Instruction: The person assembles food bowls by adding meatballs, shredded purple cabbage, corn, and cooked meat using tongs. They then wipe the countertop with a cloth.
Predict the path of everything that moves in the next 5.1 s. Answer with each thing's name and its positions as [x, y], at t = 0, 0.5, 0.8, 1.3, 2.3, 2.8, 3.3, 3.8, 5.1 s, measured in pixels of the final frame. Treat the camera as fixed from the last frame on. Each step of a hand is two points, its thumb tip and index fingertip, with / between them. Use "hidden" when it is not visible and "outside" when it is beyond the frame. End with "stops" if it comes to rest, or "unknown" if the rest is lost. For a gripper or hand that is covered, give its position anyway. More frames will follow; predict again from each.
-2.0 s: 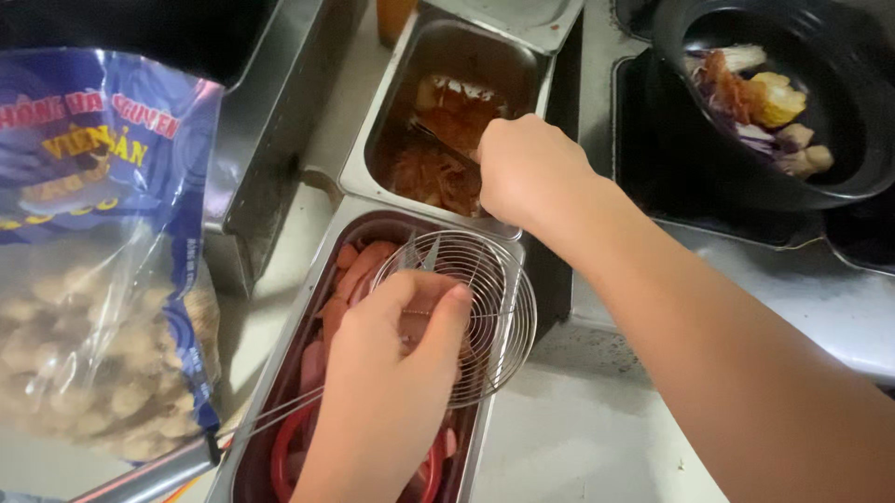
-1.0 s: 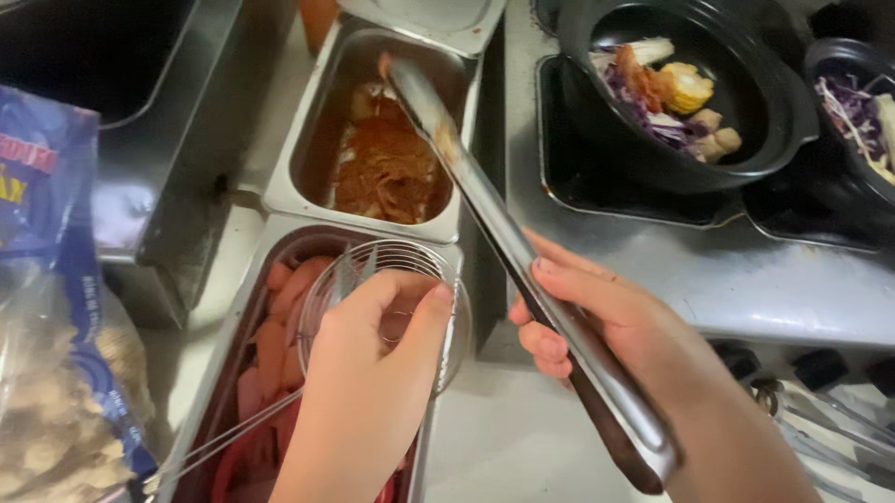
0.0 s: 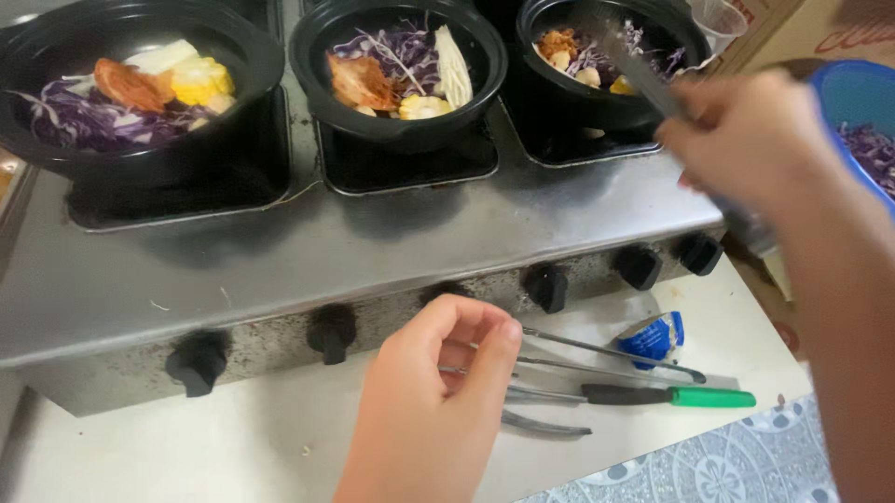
long steel tongs: [664, 105] [619, 130] [217, 273] outside outside outside stops
steel pan lid: outside outside outside outside outside outside outside outside [73, 52]
left hand: [510, 330]/[508, 339] [436, 320]/[439, 327] [244, 358]/[262, 346] outside outside outside outside outside outside
right hand: [671, 137]/[680, 93] [623, 174]/[646, 106] [275, 356]/[278, 272] outside outside outside outside outside outside

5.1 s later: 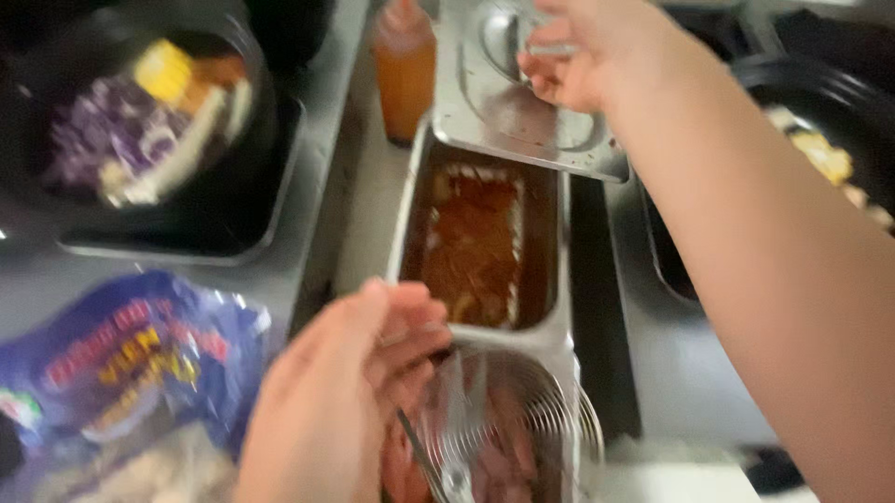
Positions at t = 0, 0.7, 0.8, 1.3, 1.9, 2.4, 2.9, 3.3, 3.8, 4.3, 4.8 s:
steel pan lid: [524, 70] [469, 195] [474, 181] [483, 241] stops
left hand: [367, 288]/[414, 305] [337, 426]/[393, 422] [338, 435]/[394, 430] [343, 421]/[416, 418] outside outside outside outside outside outside outside
right hand: outside/[538, 18] [483, 142]/[496, 146] [485, 130]/[495, 136] [533, 258]/[490, 242] outside outside outside outside outside outside outside

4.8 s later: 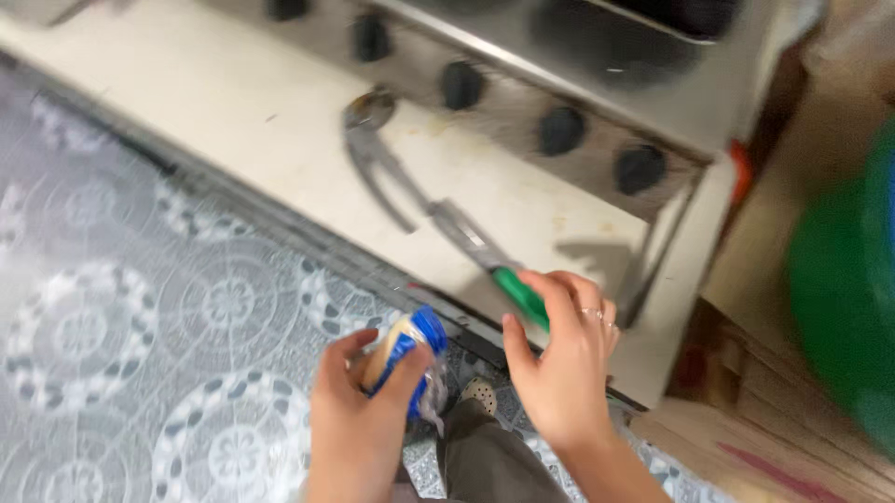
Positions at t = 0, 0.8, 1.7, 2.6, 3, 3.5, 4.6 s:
small blue plastic packet: [406, 356] outside outside outside outside hidden outside
left hand: [426, 349]/[377, 331] outside outside outside outside outside outside
right hand: [512, 321]/[524, 277] outside outside outside outside outside outside

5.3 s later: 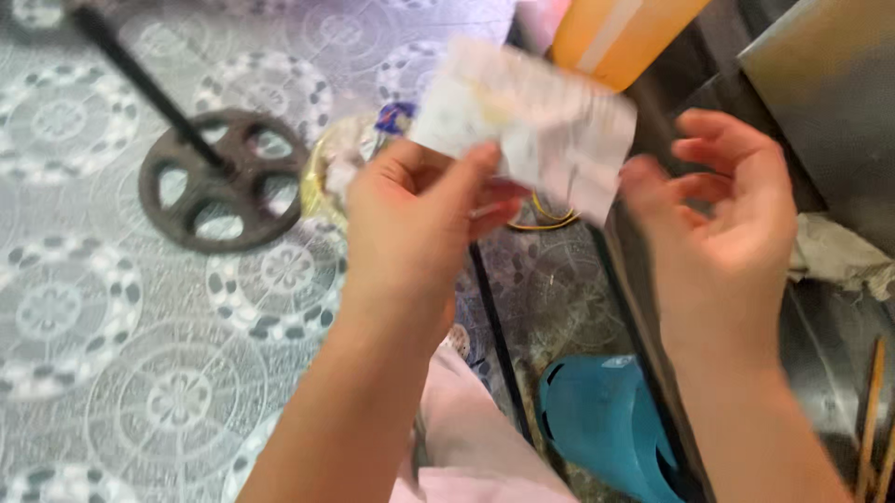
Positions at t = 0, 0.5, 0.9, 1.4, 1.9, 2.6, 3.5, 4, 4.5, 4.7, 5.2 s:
white paper receipt: [524, 126] [386, 124] [361, 39] outside [340, 13] [351, 111] [349, 210] [357, 200] [366, 190] stops
left hand: [487, 149]/[488, 154] [380, 245]/[387, 207] [379, 134]/[386, 121] [398, 1]/[403, 14] [361, 63]/[363, 64] [354, 163]/[354, 168] [341, 228]/[339, 222] [358, 185]/[362, 175] [388, 225]/[386, 201] [382, 246]/[379, 255] [415, 312]/[434, 264]
right hand: [630, 181]/[686, 138] [526, 135]/[518, 121] [478, 18]/outside outside outside [435, 139]/[430, 139] [420, 237]/[411, 240] [416, 268]/[406, 270] [427, 226]/[413, 226] [417, 233]/[417, 239] outside/[619, 482]

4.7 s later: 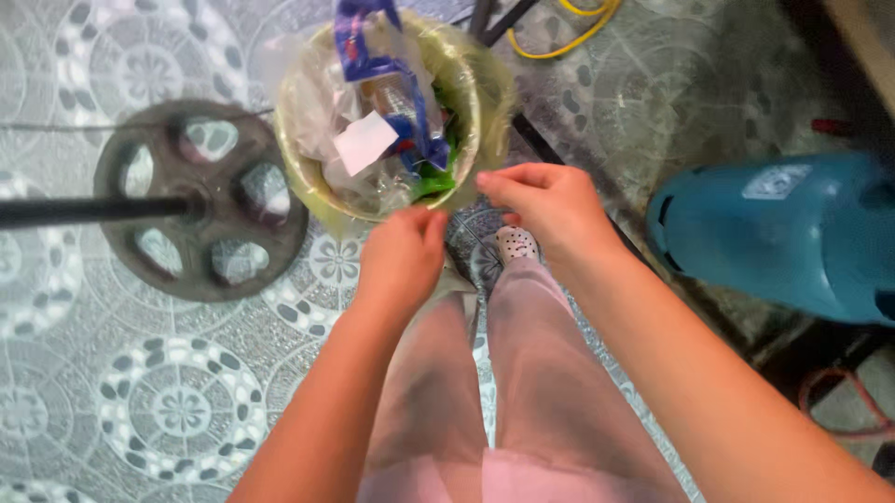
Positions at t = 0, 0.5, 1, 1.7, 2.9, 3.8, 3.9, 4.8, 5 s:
left hand: [442, 218]/[441, 225] [577, 323]/[563, 239] outside outside outside outside outside outside outside
right hand: [485, 180]/[483, 183] outside outside outside outside outside outside outside outside

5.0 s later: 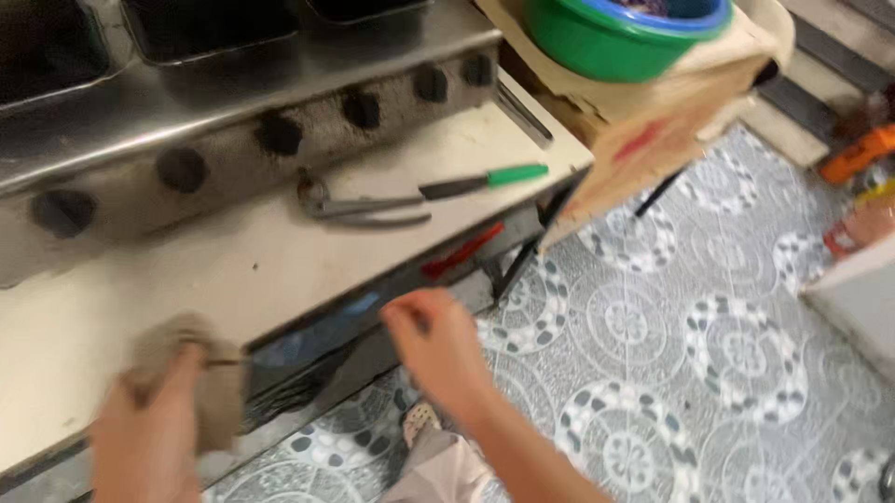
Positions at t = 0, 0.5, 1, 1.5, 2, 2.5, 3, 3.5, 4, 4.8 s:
beige wiping cloth: [193, 377] [175, 291] [177, 283] [162, 296] [436, 159] [530, 82] [530, 82] [530, 82] [530, 82] [413, 162]
green-handled knife: [484, 180] [475, 184] [321, 195] [522, 133] [750, 123] [699, 67] [668, 40] outside outside hidden
metal pot gripper pliers: [357, 207] [357, 207] [319, 197] [539, 163] [726, 134] [700, 99] [678, 25] [703, 9] [673, 9] hidden
left hand: [189, 341]/[178, 358] [238, 301]/[133, 305] [279, 307]/[190, 325] [244, 297]/[170, 301] [465, 234]/[439, 212] [553, 187]/[523, 182] [742, 123]/[722, 125] [713, 106]/[688, 114] [626, 189]/[601, 200] [487, 304]/[456, 325]
right hand: [393, 309]/[395, 304] [496, 204]/[497, 182] [351, 245]/[352, 206] [528, 168]/[528, 136] [709, 119]/[722, 116] [685, 90]/[710, 106] [676, 57]/[676, 53] [696, 70]/[695, 31] [656, 168]/[644, 168] [414, 194]/[387, 164]

